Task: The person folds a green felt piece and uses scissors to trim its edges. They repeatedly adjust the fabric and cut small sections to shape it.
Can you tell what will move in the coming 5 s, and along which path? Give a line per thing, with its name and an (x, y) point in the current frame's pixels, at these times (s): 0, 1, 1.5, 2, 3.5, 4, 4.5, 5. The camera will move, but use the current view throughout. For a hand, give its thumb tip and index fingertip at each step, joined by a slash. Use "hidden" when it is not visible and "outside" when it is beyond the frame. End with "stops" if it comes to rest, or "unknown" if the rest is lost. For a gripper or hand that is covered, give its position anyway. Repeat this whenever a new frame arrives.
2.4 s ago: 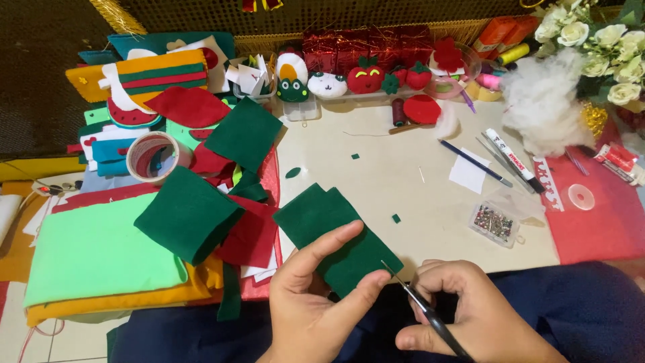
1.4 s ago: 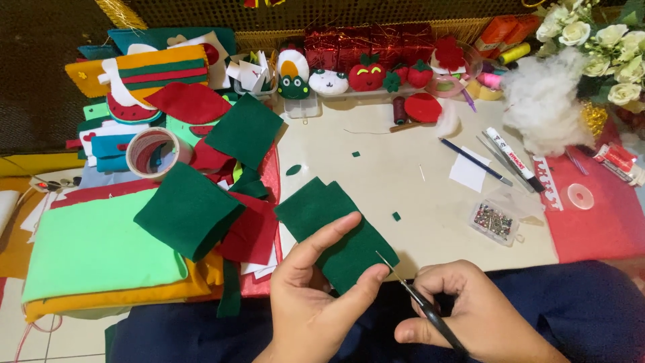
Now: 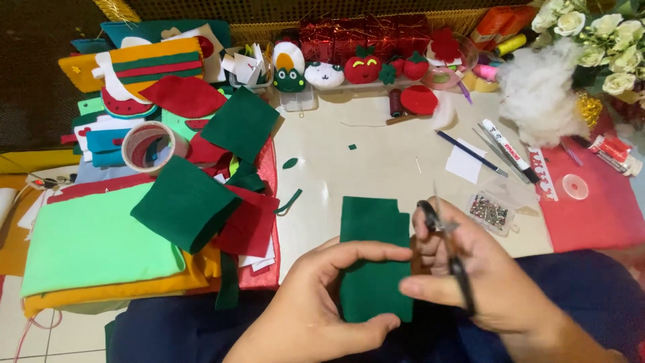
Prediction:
dark green felt piece with notched corners: (375, 259) (391, 218) (404, 229) (409, 232) (322, 179) (329, 172) (377, 200) (376, 227)
black-handled scissors: (446, 237) (462, 248) (442, 316) (436, 316) (426, 249) (398, 203) (404, 175) (404, 175)
left hand: (397, 320)/(408, 253) (387, 287)/(386, 236) (394, 302)/(400, 247) (390, 309)/(400, 249) (327, 228)/(326, 185) (315, 198)/(320, 177) (377, 237)/(358, 227) (345, 220)/(347, 188)
right hand: (398, 290)/(418, 243) (429, 301)/(419, 263) (430, 360)/(455, 321) (425, 358)/(453, 321) (406, 283)/(426, 270) (402, 230)/(415, 188) (395, 215)/(387, 218) (416, 226)/(444, 209)

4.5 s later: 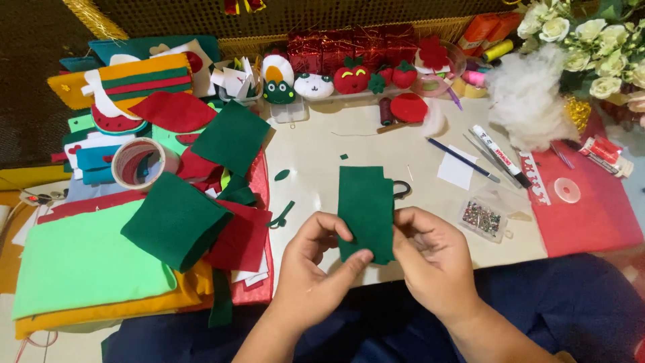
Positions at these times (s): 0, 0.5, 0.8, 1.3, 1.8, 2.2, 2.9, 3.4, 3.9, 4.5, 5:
dark green felt piece with notched corners: (366, 214) (366, 240) (379, 259) (364, 269) (370, 246) (390, 245) (372, 246) (377, 256) (349, 246) (357, 219) (352, 292)
left hand: (366, 251)/(347, 242) (334, 234)/(336, 201) (347, 238)/(356, 224) (342, 240)/(349, 232) (367, 239)/(359, 234) (380, 271)/(376, 261) (377, 277)/(382, 257) (384, 268)/(374, 251) (299, 237)/(299, 232) (307, 254)/(308, 253) (308, 235)/(312, 237)
right hand: (385, 227)/(377, 231) (407, 237)/(434, 220) (399, 238)/(397, 205) (359, 241)/(348, 223) (386, 236)/(385, 230) (392, 270)/(394, 261) (392, 267)/(390, 256) (394, 262)/(390, 252) (445, 292)/(428, 246) (402, 298)/(419, 258) (433, 293)/(424, 246)

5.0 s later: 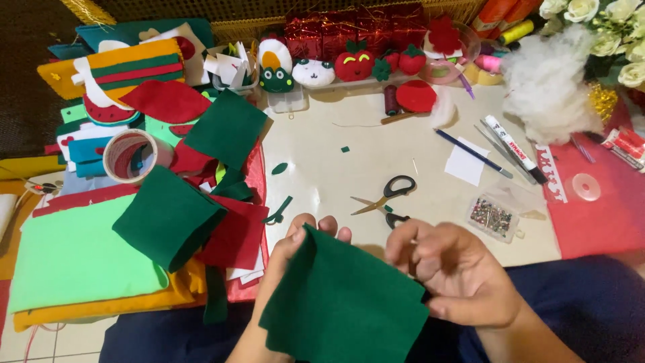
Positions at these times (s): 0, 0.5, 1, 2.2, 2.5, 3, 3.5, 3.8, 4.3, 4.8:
dark green felt piece with notched corners: (345, 300) (349, 300) (375, 308) (404, 315) (404, 312) (404, 309) (362, 255) (361, 256) stops
left hand: (301, 236)/(306, 237) (324, 223)/(327, 224) (328, 252)/(328, 250) (346, 264)/(349, 258) (347, 261)/(350, 255) (349, 258)/(350, 254) (323, 227)/(330, 227) (329, 237)/(323, 216) (344, 233)/(341, 228) (346, 237)/(348, 229)
right hand: (432, 306)/(423, 256) (425, 307)/(422, 298) (439, 292)/(451, 294) (456, 294)/(473, 249) (457, 291)/(456, 245) (455, 280)/(459, 239) (407, 225)/(397, 211) (369, 231)/(364, 213) (363, 227)/(355, 223) (364, 227)/(357, 219)

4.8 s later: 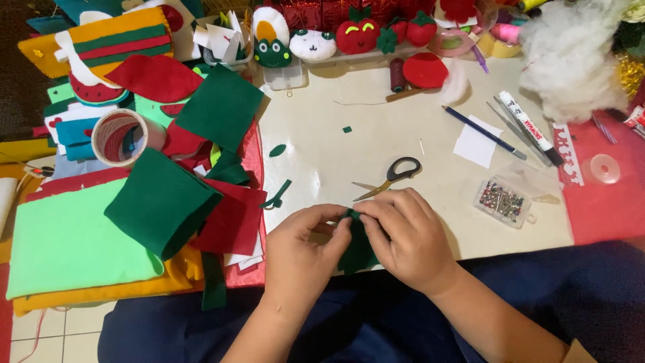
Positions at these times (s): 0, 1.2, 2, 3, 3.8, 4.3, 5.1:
dark green felt piece with notched corners: (357, 245) (365, 245) (363, 248) (366, 230) (364, 229) (363, 215) (357, 203)
left hand: (346, 223)/(348, 215) (349, 219)/(353, 220) (347, 220)/(348, 219) (326, 206)/(331, 186) (326, 206)/(305, 173) (326, 212)/(309, 168) (308, 200)/(298, 169)
right hand: (365, 213)/(358, 204) (375, 213)/(365, 193) (375, 217)/(374, 221) (393, 210)/(425, 219) (395, 212)/(419, 217) (399, 203)/(410, 204) (400, 209)/(410, 185)

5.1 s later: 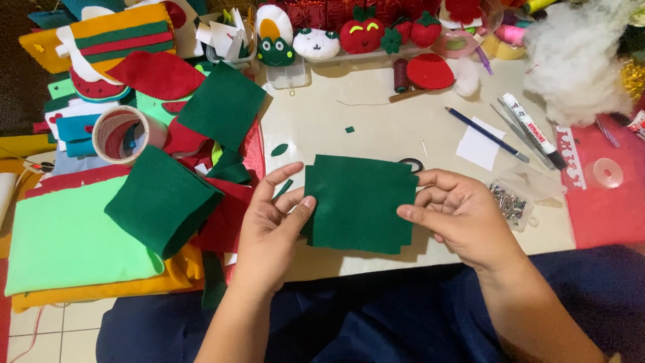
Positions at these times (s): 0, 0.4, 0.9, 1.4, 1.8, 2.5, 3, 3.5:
dark green felt piece with notched corners: (360, 204) (361, 216) (352, 229) (357, 243) stops
left hand: (310, 201)/(301, 169) (315, 214)/(323, 196) (340, 211)/(324, 180) (332, 211)/(337, 209) (333, 210)/(340, 205) (320, 202)/(331, 199) (320, 196)/(332, 199) (337, 198)/(329, 197)
right hand: (402, 211)/(413, 187) (394, 223)/(396, 172) (375, 208)/(381, 203) (382, 209)/(372, 184) (363, 208)/(349, 191) (377, 206)/(356, 197) (378, 208)/(356, 200) (391, 211)/(366, 203)

